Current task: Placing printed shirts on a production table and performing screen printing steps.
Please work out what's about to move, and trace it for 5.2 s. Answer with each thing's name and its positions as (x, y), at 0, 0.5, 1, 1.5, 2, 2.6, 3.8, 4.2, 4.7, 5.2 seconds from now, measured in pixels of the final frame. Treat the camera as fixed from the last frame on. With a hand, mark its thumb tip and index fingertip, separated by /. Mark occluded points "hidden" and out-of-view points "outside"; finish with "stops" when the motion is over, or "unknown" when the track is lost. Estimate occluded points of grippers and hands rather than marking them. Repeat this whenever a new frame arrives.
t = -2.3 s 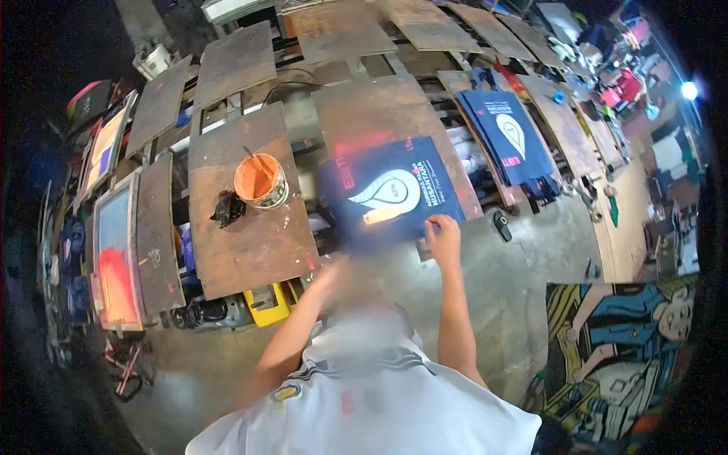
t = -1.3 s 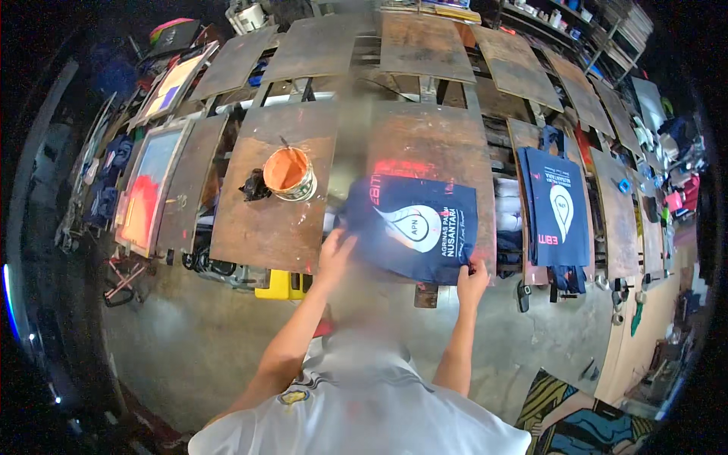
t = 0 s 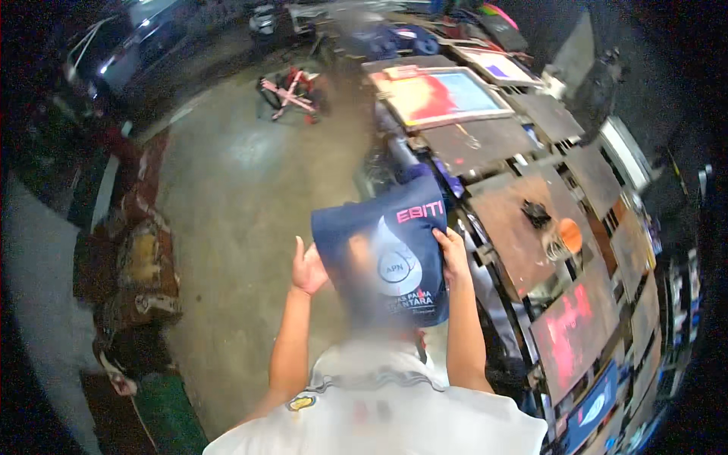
navy tote bag with white drop logo and orange patch: (384, 259) (350, 227) (342, 157) (330, 141) (294, 102) (293, 87) (323, 39) (347, 32) (351, 35) (366, 18)
left hand: (298, 234)/(336, 228) (303, 211)/(301, 203) (312, 155)/(304, 148) (295, 131)/(290, 128) (266, 98)/(263, 94) (273, 83)/(265, 77) (293, 53)/(295, 50) (324, 55)/(329, 60) (343, 32)/(350, 33) (361, 16)/(368, 18)
right hand: (432, 231)/(427, 227) (399, 197)/(395, 194) (382, 148)/(379, 148) (365, 125)/(362, 123) (330, 94)/(331, 93) (329, 80)/(329, 81) (329, 33)/(333, 33) (343, 22)/(358, 20) (366, 35)/(368, 38) (360, 21)/(360, 24)

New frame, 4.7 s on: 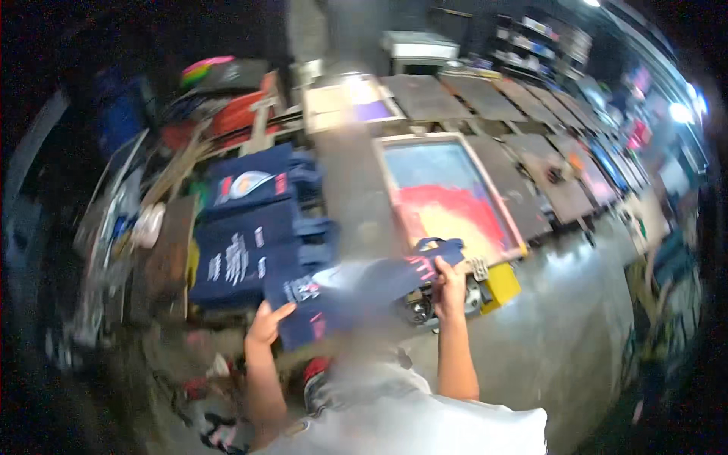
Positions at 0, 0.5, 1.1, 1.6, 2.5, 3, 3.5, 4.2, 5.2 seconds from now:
navy tote bag with white drop logo and orange patch: (358, 290) (285, 235) (249, 260) (238, 252) (249, 260) stops
left hand: (294, 304)/(292, 289) (231, 241)/(236, 228) (204, 274)/(209, 266) (203, 257)/(200, 240) (209, 269)/(206, 256) (210, 270)/(205, 258) (212, 275)/(207, 260) (224, 272)/(215, 250) (239, 249)/(231, 227)
right hand: (437, 257)/(441, 255) (370, 254)/(369, 257) (304, 281)/(311, 277) (298, 268)/(303, 256) (296, 278)/(309, 265) (301, 278)/(307, 270) (304, 279)/(313, 267) (287, 255)/(293, 241) (288, 224)/(284, 205)

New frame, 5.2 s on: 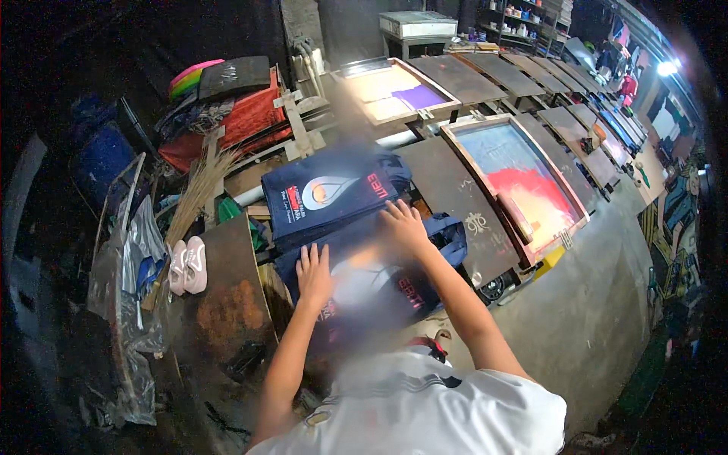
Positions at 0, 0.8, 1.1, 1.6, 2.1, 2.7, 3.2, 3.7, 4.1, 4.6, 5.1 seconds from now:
left hand: (341, 273)/(322, 248) (327, 253)/(320, 239) (329, 252)/(322, 238) (323, 250)/(315, 237) (460, 243)/(461, 241) (617, 321)/(619, 316) (631, 281)/(629, 280) (646, 268)/(644, 268) (654, 258)/(651, 258) (647, 216)/(644, 219) (643, 199)/(642, 198)
right hand: (393, 231)/(385, 211) (388, 227)/(383, 213) (391, 228)/(391, 207) (468, 278)/(475, 263) (547, 291)/(554, 279) (612, 317)/(614, 311) (631, 281)/(636, 276) (643, 268)/(653, 267) (653, 260)/(659, 257) (648, 219)/(652, 218) (650, 197)/(655, 197)

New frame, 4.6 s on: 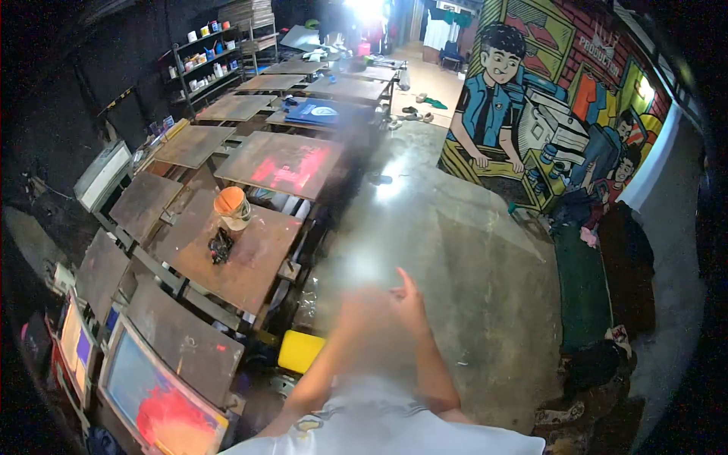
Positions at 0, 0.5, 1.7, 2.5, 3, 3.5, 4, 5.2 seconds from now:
left hand: (374, 294)/(374, 295) (365, 240)/(366, 236) (371, 138)/(368, 137) (351, 115)/(346, 114) (345, 119)/(335, 120) (336, 124)/(334, 124) (330, 117)/(330, 119) (305, 113)/(300, 114)
right hand: (380, 296)/(397, 271) (379, 225)/(398, 205) (405, 127)/(412, 120) (375, 101)/(379, 95) (358, 92)/(355, 89) (355, 99)/(351, 98) (346, 106)/(342, 107) (343, 112)/(342, 112)

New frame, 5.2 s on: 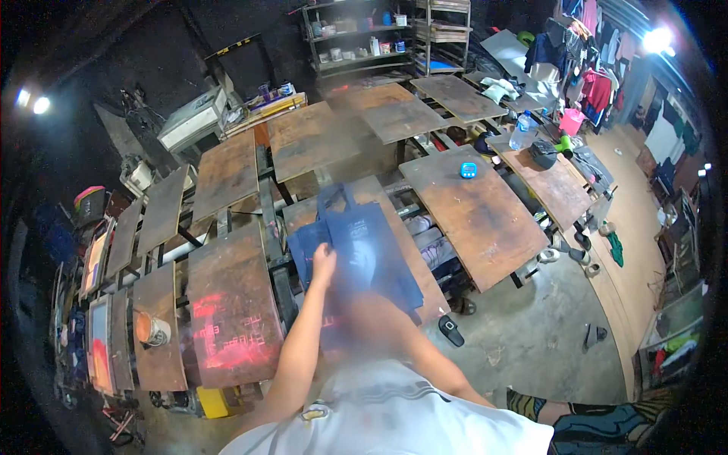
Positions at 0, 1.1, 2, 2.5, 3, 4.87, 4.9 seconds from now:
navy tote bag with white drop logo: (370, 259) (364, 262) (364, 262) (361, 262) (359, 268) (421, 292) (419, 295)
left hand: (334, 251)/(331, 243) (364, 245)/(355, 228) (353, 243)/(353, 240) (354, 244)/(350, 238) (322, 248)/(322, 241) (406, 254)/(413, 250) (403, 254)/(411, 250)
right hand: (364, 320)/(361, 318) (374, 226)/(373, 221) (367, 245)/(367, 241) (363, 241)/(362, 239) (346, 261)/(347, 250) (431, 255)/(427, 261) (428, 255)/(423, 261)

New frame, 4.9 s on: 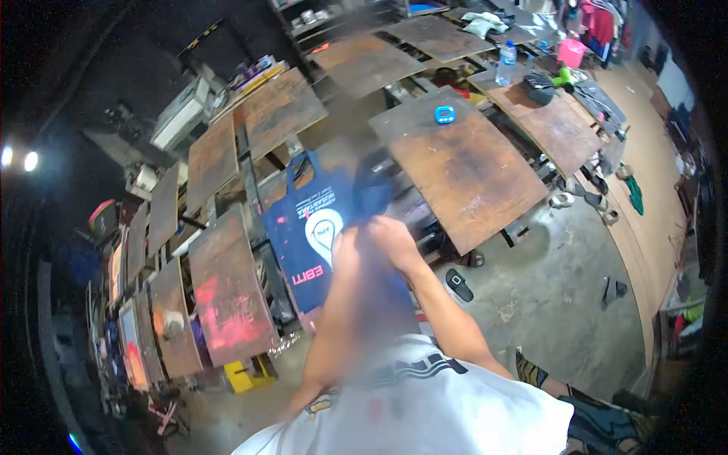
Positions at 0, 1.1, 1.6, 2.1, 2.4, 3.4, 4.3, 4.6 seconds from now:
navy tote bag with white drop logo: (375, 267) (335, 243) (329, 232) (329, 226) (331, 227) (338, 224) (348, 228) (348, 234)
left hand: (348, 227)/(359, 221) (314, 219)/(324, 219) (312, 210)/(320, 210) (330, 215)/(332, 215) (323, 211)/(332, 215) (341, 237)/(341, 245) (344, 246)/(351, 241) (358, 256)/(361, 250)
right hand: (369, 228)/(365, 234) (324, 209)/(322, 221) (320, 203)/(316, 208) (336, 193)/(330, 197) (334, 192)/(327, 195) (346, 230)/(352, 230) (359, 234)/(352, 232) (360, 237)/(355, 236)

